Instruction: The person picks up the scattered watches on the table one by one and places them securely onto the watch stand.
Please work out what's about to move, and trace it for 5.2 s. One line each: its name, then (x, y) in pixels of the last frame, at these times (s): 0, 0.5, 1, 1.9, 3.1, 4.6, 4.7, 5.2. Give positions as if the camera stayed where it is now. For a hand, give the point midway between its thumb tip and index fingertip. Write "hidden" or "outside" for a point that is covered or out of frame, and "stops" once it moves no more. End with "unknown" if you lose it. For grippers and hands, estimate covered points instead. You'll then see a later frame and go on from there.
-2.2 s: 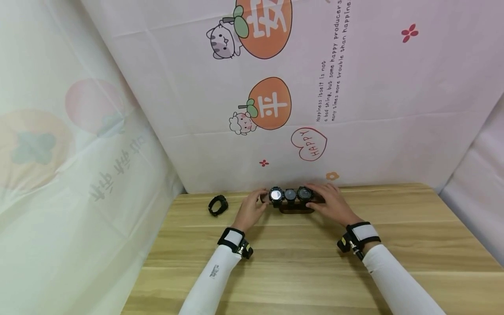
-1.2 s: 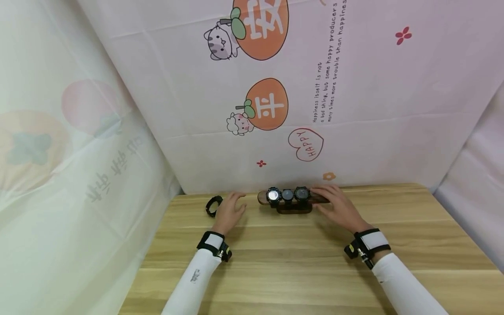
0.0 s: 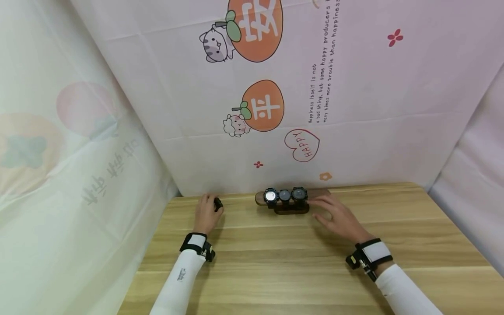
black digital watch: (217, 205) (217, 205) (217, 206) (222, 209) (236, 212) (257, 220) (259, 221) (269, 224)
left hand: (226, 202) (223, 203) (223, 205) (229, 207) (244, 209) (263, 218) (264, 218) (275, 223)
right hand: (315, 209) (317, 214) (317, 216) (314, 218) (310, 222) (306, 224) (305, 225) (300, 227)

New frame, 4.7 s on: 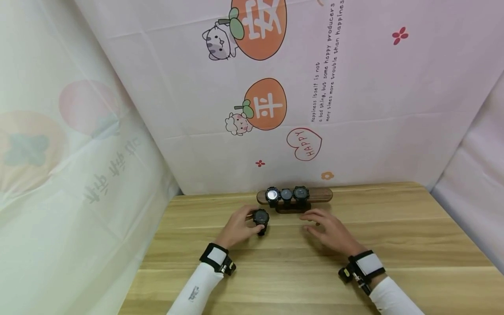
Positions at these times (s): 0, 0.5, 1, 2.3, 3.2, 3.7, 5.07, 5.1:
black digital watch: (261, 220) (271, 223) (282, 225) (288, 224) stops
left hand: (266, 217) (277, 222) (288, 224) stops
right hand: (307, 224) (302, 226) (296, 230) (300, 225) stops

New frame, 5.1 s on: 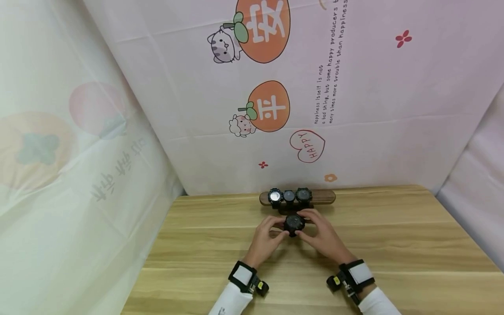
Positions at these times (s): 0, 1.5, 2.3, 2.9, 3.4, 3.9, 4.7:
black digital watch: (294, 224) (292, 228) (294, 229) (295, 229) (296, 229) (298, 228) (311, 219)
left hand: (293, 227) (296, 228) (294, 224) (276, 207) (272, 201) stops
right hand: (301, 223) (297, 229) (297, 229) (298, 230) (300, 229) (302, 228) (315, 219)

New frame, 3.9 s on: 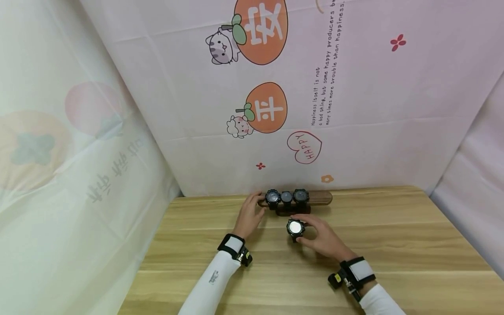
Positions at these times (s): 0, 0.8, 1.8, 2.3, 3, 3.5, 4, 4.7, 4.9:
black digital watch: (295, 228) (308, 219) (318, 213) (323, 212) (330, 211) (333, 210) (336, 206) (335, 200) (335, 199)
right hand: (299, 229) (312, 220) (322, 213) (327, 211) (334, 210) (336, 210) (340, 207) (340, 201) (339, 200)

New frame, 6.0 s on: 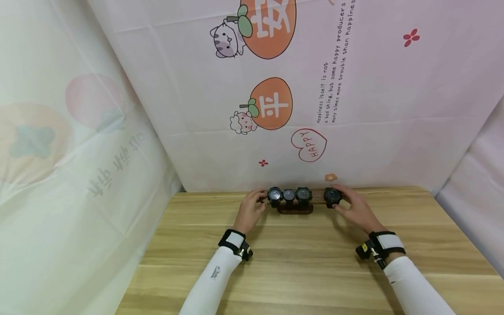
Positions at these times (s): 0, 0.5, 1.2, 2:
black digital watch: (332, 196) (331, 196) (328, 196) (321, 196)
right hand: (338, 196) (338, 195) (334, 195) (328, 195)

